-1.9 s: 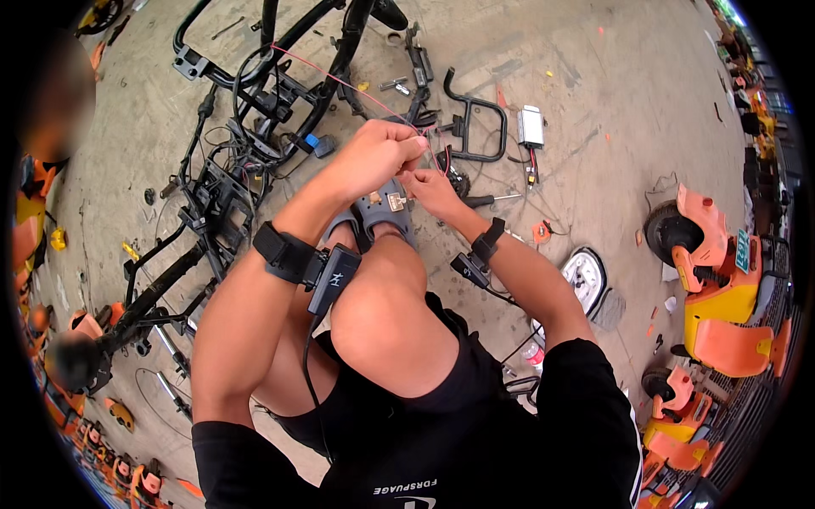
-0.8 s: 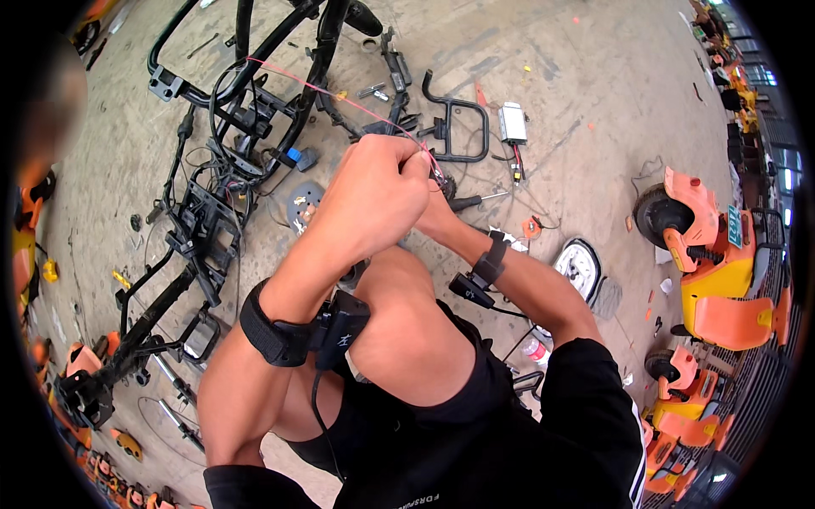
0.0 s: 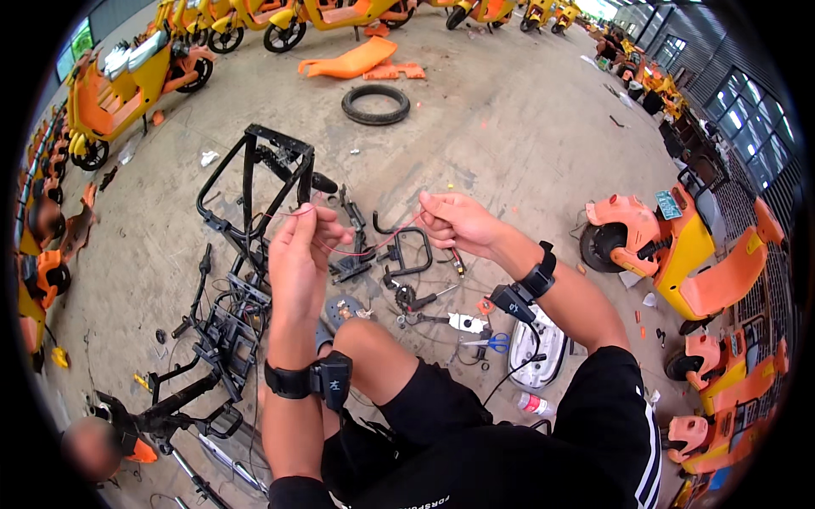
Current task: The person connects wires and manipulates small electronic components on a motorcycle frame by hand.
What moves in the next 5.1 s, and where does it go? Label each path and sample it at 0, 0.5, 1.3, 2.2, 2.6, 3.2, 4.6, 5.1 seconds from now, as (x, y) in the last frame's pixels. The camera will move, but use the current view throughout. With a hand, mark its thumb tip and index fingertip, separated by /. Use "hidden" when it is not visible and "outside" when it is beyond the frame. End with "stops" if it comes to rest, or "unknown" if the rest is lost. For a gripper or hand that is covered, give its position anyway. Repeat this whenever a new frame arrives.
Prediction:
thin red and black wire with connector: (376, 246) (445, 169) (428, 190) (383, 285) (355, 295) (404, 288) (338, 345) (374, 321)
left hand: (304, 205)/(329, 216) (453, 321)/(469, 306) (434, 377)/(440, 358) (387, 389)/(423, 377) (376, 377)/(405, 382) (399, 408)/(398, 395) (395, 401)/(376, 394) (380, 441)/(374, 433)
right hand: (423, 192)/(433, 221) (458, 151)/(451, 189) (535, 170)/(526, 241) (398, 334)/(357, 323) (367, 319)/(357, 326) (395, 359)/(386, 351) (387, 392)/(377, 390) (383, 347)/(375, 354)

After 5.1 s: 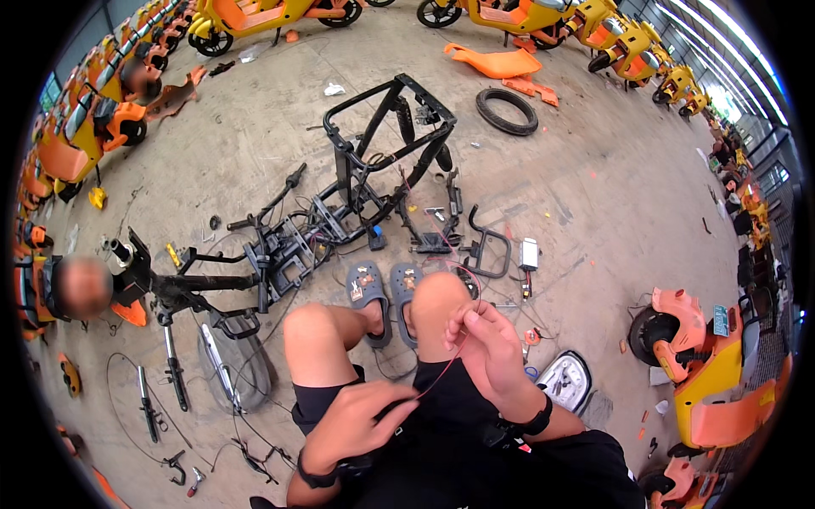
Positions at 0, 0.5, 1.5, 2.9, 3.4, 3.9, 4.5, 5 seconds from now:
thin red and black wire with connector: (474, 288) (441, 255) (333, 239) (381, 195) (392, 216) (383, 192) (386, 179) (384, 182)
left hand: (413, 405)/(412, 394) (221, 467)/(231, 452) (204, 461)/(204, 462) (386, 212)/(393, 224) (398, 260)/(398, 255) (384, 197)/(387, 202) (383, 182)/(380, 180) (386, 190)/(383, 183)
right hand: (471, 315)/(460, 318) (457, 266)/(440, 281) (346, 210)/(339, 211) (697, 446)/(688, 444) (480, 189)/(470, 188) (378, 207)/(380, 214) (395, 187)/(398, 183) (391, 182)/(394, 176)

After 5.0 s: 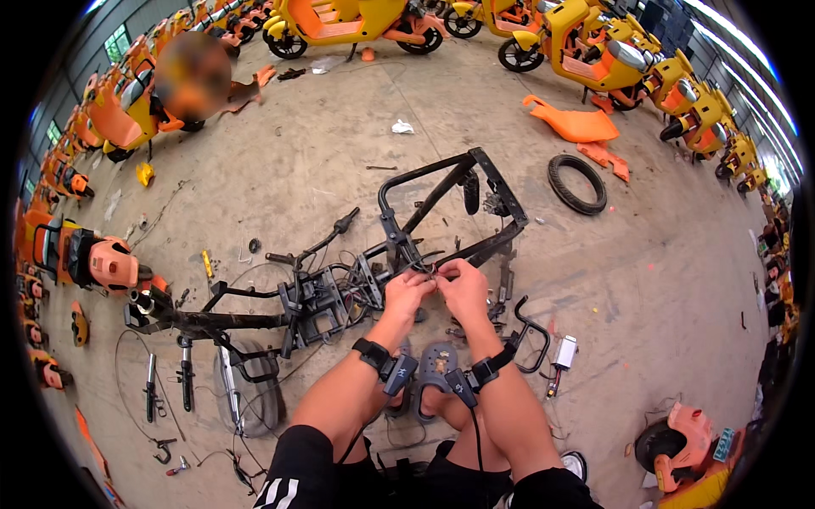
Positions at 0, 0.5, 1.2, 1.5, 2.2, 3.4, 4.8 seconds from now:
thin red and black wire with connector: (433, 274) (426, 269) (423, 276) (429, 279) (431, 280) (430, 282) (436, 292)
left hand: (433, 282)/(432, 272) (410, 262)/(411, 247) (413, 278)/(419, 265) (422, 280)/(428, 269) (419, 282)/(430, 273) (412, 278)/(416, 270) (431, 300)/(441, 275)
right hand: (440, 277)/(445, 271) (438, 273)/(443, 267) (435, 286)/(432, 276) (438, 292)/(438, 281) (437, 292)/(440, 284) (456, 284)/(456, 279) (442, 294)/(448, 288)

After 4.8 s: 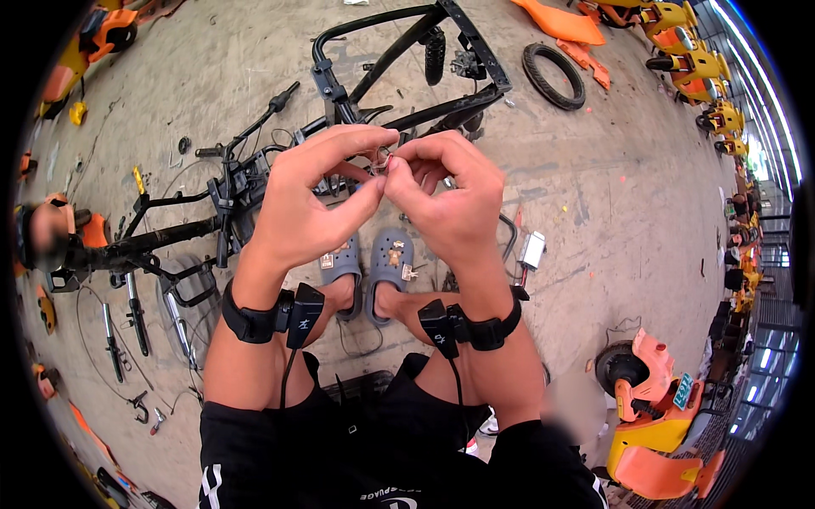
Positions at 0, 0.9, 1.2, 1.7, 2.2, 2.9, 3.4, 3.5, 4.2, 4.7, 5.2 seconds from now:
left hand: (378, 173)/(393, 134) (383, 172)/(383, 159) (369, 166)/(370, 159) (367, 161)/(370, 154) (371, 165)/(374, 158) (363, 163)/(363, 165) (371, 163)/(373, 151) (371, 162)/(373, 149) (380, 186)/(391, 165) (371, 181)/(382, 166) (376, 177)/(383, 166)
right hand: (395, 163)/(404, 155) (405, 164)/(408, 150) (396, 167)/(397, 155) (393, 167)/(397, 157) (392, 164)/(395, 156) (389, 168)/(395, 154) (390, 163)/(395, 149) (391, 163)/(396, 151) (405, 170)/(410, 160) (397, 178)/(404, 172) (398, 182)/(401, 166)

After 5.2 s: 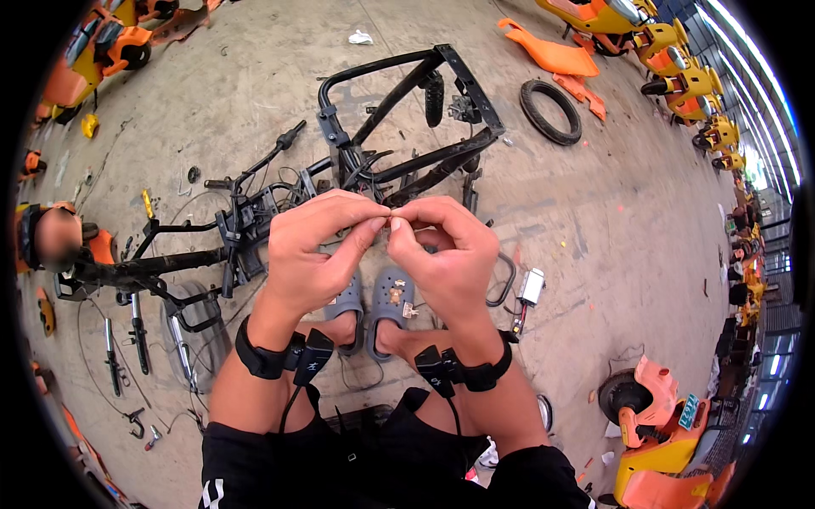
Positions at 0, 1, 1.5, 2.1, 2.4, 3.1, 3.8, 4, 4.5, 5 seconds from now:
thin red and black wire with connector: (390, 215) (375, 222) (380, 232) (375, 232) (374, 234) (369, 231) stops
left hand: (375, 222)/(381, 212) (360, 227)/(365, 220) (363, 232)/(370, 226) (365, 238)/(370, 230) (363, 240)/(367, 235) (356, 233)/(362, 226) stops
right hand: (394, 226)/(398, 212) (384, 233)/(394, 230) (390, 243)/(395, 227) (387, 246)/(387, 226) (379, 245)/(386, 220) (376, 245)/(384, 219) (379, 237)/(376, 208) (383, 234)/(384, 224) (385, 240)/(390, 234) (384, 237)/(387, 225)

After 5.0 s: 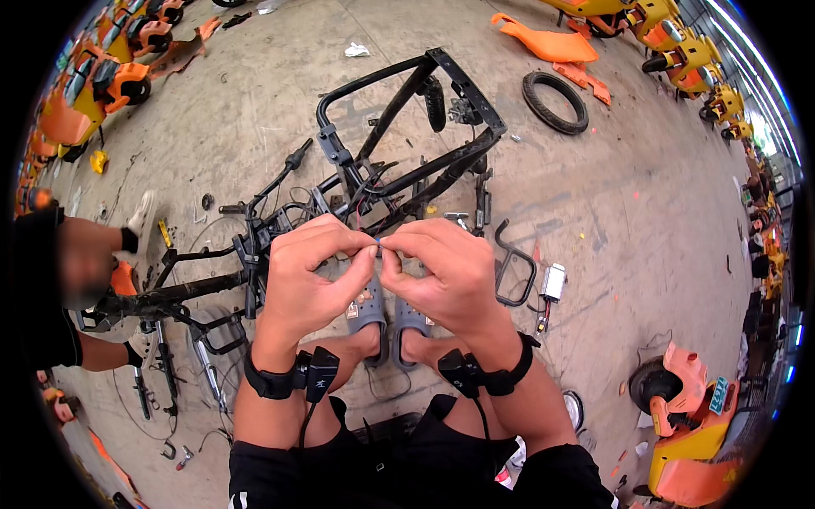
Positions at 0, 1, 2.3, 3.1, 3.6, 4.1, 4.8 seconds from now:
thin red and black wire with connector: (378, 243) (382, 251) (416, 217) (407, 207) (397, 219) (407, 208) (343, 202)
left hand: (366, 252)/(370, 245) (373, 260)/(376, 249) (408, 225)/(404, 217) (398, 216)/(399, 207) (390, 225)/(392, 213) (391, 230)/(400, 208) (329, 218)/(335, 197)
right hand: (393, 252)/(393, 240) (395, 260)/(397, 254) (424, 223)/(423, 225) (415, 214)/(412, 212) (406, 230)/(410, 216) (410, 227)/(409, 215) (354, 221)/(358, 216)

